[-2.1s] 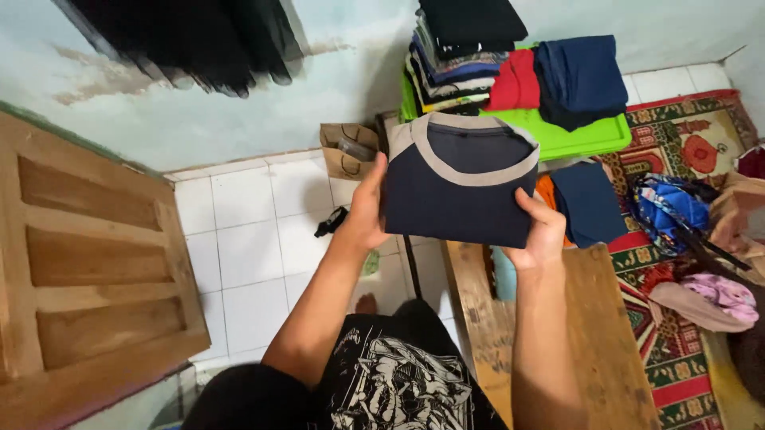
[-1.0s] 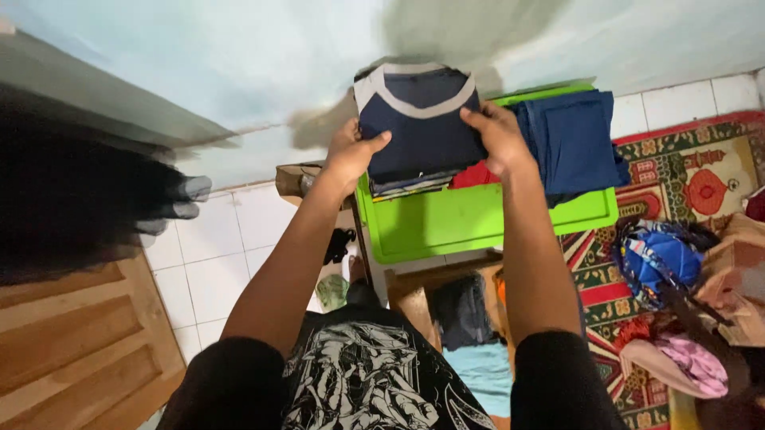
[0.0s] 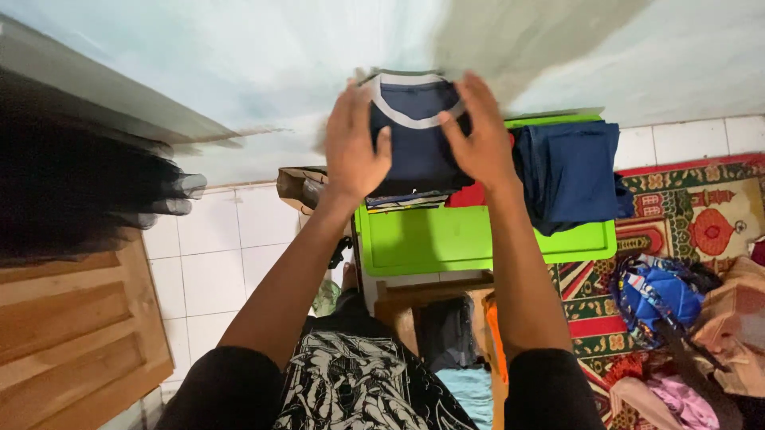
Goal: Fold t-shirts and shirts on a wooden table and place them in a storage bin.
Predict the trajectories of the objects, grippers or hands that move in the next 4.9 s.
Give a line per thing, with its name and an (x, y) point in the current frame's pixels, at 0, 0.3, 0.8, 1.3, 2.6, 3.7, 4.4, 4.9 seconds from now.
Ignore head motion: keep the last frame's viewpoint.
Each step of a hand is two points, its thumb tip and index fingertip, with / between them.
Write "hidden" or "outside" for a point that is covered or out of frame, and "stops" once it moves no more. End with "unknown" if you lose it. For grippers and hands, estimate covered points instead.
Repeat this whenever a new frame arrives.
left hand: (383, 132)/(361, 86) (389, 131)/(377, 97) (389, 133)/(375, 97) (365, 152)/(339, 121) (430, 167)/(434, 136) (417, 218)/(388, 167) (409, 303)/(419, 274) (433, 412)/(447, 399)
right hand: (450, 112)/(470, 79) (398, 136)/(397, 103) (396, 136)/(393, 99) (477, 122)/(475, 106) (510, 168)/(490, 147) (515, 238)/(510, 219) (446, 382)/(446, 368) outside

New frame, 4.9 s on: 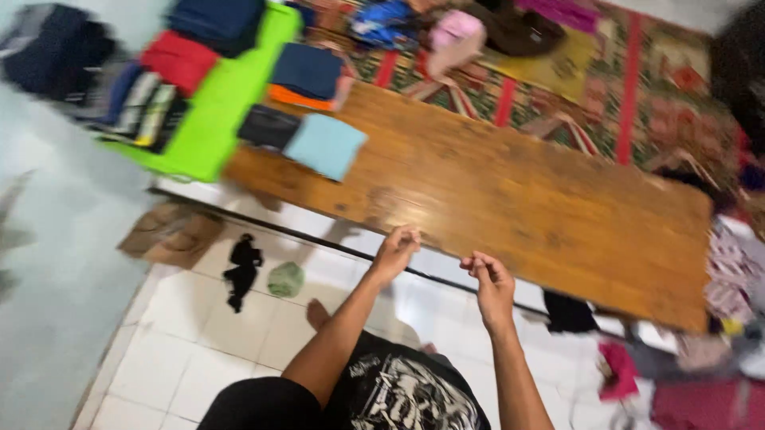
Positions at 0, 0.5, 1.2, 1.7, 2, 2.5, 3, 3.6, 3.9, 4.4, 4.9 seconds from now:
maroon and white striped sweater: (729, 272) (729, 272) (729, 272) (729, 272) (729, 272) (696, 304) outside outside outside (671, 235) (626, 235)
left hand: (414, 242)/(414, 228) (544, 304)/(543, 298) (628, 359)/(625, 356) (647, 335)/(651, 310) (656, 323)/(649, 305) (646, 313)/(642, 309) (668, 316)/(662, 301) (709, 312)/(709, 307) (740, 231)/(742, 229) (709, 190)/(678, 193) (614, 233)/(614, 217)
right hand: (477, 262)/(470, 256) (618, 367)/(614, 358) (702, 405)/(696, 399) (670, 369)/(665, 365) (660, 350)/(657, 346) (660, 335)/(657, 341) (743, 347)/(735, 346) outside outside outside (698, 252)/(698, 246)

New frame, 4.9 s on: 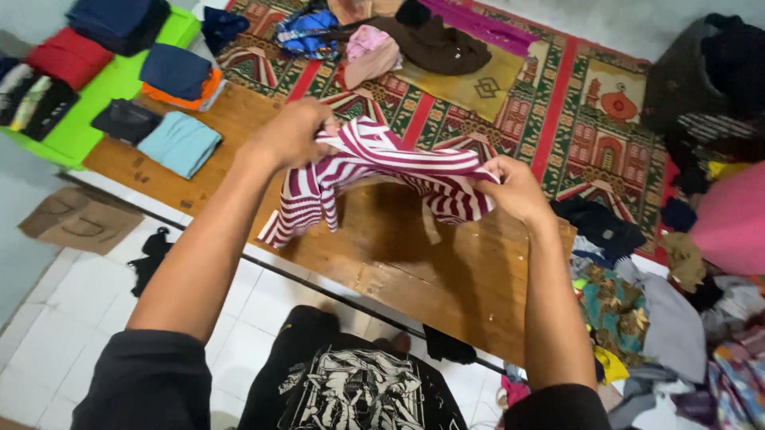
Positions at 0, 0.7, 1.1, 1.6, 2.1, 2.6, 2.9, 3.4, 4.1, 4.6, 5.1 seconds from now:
maroon and white striped sweater: (385, 167) (347, 132) (326, 144) (419, 173) (341, 178) (357, 200) (365, 206) (378, 198) (379, 209) stops
left hand: (335, 156)/(329, 136) (260, 77)/(254, 72) (229, 89)/(230, 78) (325, 199)/(335, 196) (284, 223)/(284, 203) (280, 234)/(273, 224) (282, 244)/(276, 254) (306, 218)/(299, 208) (345, 199)/(338, 178) (344, 202)/(339, 180) (350, 203)/(345, 175)
right hand: (475, 185)/(476, 178) (448, 156)/(446, 148) (450, 176)/(444, 168) (595, 137)/(585, 125) (364, 130)/(366, 104) (388, 268)/(398, 268) (415, 285)/(421, 285) (424, 258)/(438, 249) (411, 204)/(423, 193) (444, 208)/(462, 196) (384, 250)/(395, 236)

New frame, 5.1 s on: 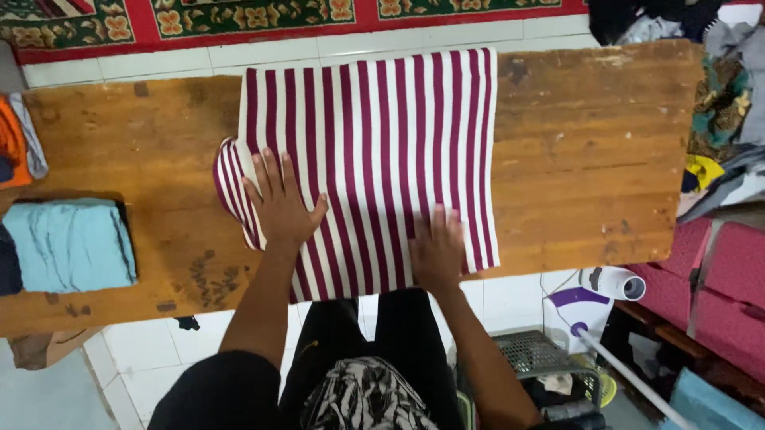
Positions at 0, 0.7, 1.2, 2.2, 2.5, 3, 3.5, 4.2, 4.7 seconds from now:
maroon and white striped sweater: (368, 173) (376, 178) (371, 185) (352, 203) (354, 176) (365, 145) (367, 151) (366, 174) (347, 171)
left hand: (317, 190)/(279, 150) (304, 301)/(293, 300) (297, 306)/(297, 313) (255, 332)/(256, 314) (246, 268)/(243, 248) (278, 240)/(248, 233) (301, 257)/(258, 259) (313, 266)/(336, 262) (314, 265)/(329, 249)
right hand: (408, 240)/(413, 212) (472, 283)/(475, 266) (463, 299)/(470, 289) (487, 266)/(497, 263) (495, 210)/(500, 203) (477, 183)/(495, 159) (483, 180)/(494, 181) (342, 308)/(338, 284) (415, 274)/(412, 272)

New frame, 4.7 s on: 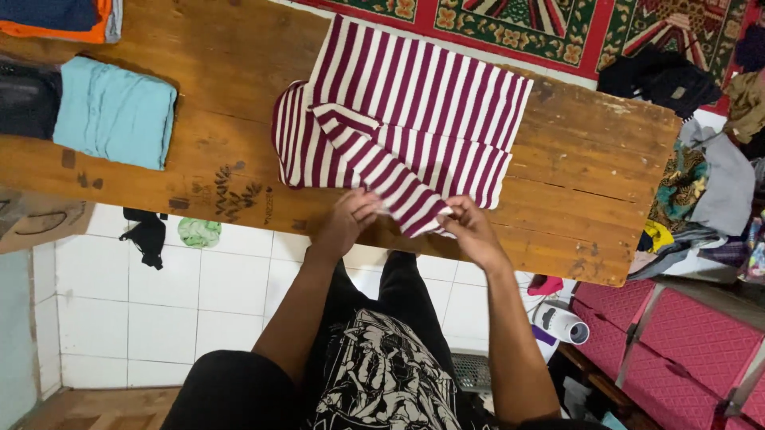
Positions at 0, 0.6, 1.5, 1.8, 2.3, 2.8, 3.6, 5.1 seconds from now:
maroon and white striped sweater: (406, 119) (412, 134) (415, 128) (411, 125) (411, 124) (418, 112) (403, 149) (416, 145)
left hand: (354, 190)/(365, 187) (326, 157)/(328, 160) (333, 172)/(332, 172) (332, 171)/(331, 168) (333, 166)/(332, 173) (346, 163)/(339, 160) (353, 202)/(343, 171) (362, 40)/(340, 21)
right hand: (441, 215)/(438, 213) (526, 212)/(523, 194) (531, 193)/(537, 182) (541, 197)/(544, 178) (538, 193)/(548, 172) (472, 170)/(483, 150) (457, 210)/(475, 188) (511, 121)/(508, 102)

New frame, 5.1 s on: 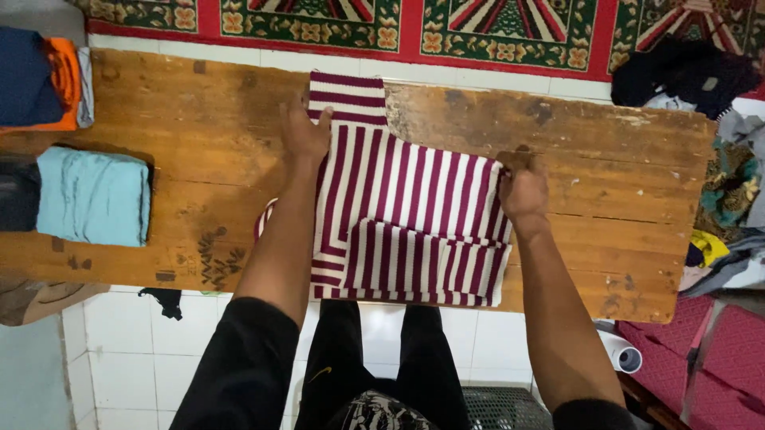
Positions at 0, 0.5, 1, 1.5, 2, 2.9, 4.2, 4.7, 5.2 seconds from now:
maroon and white striped sweater: (400, 213) (394, 213) (374, 246) (378, 248) (371, 263) (370, 253) (407, 263) stops
left hand: (327, 106)/(301, 88) (312, 127)/(315, 129) (285, 248)/(283, 247) (295, 262)/(287, 254) (267, 237)/(279, 236) (328, 294)/(318, 281) (367, 271)/(366, 272) (360, 268)/(351, 256) (358, 288)/(353, 257)
right hand: (509, 174)/(503, 153) (515, 188)/(517, 184) (523, 261)/(516, 253) (487, 292)/(488, 281) (488, 299)/(490, 291) (324, 243)/(339, 214) (467, 324)/(483, 302) (514, 286)/(526, 280) (520, 280)/(535, 277)

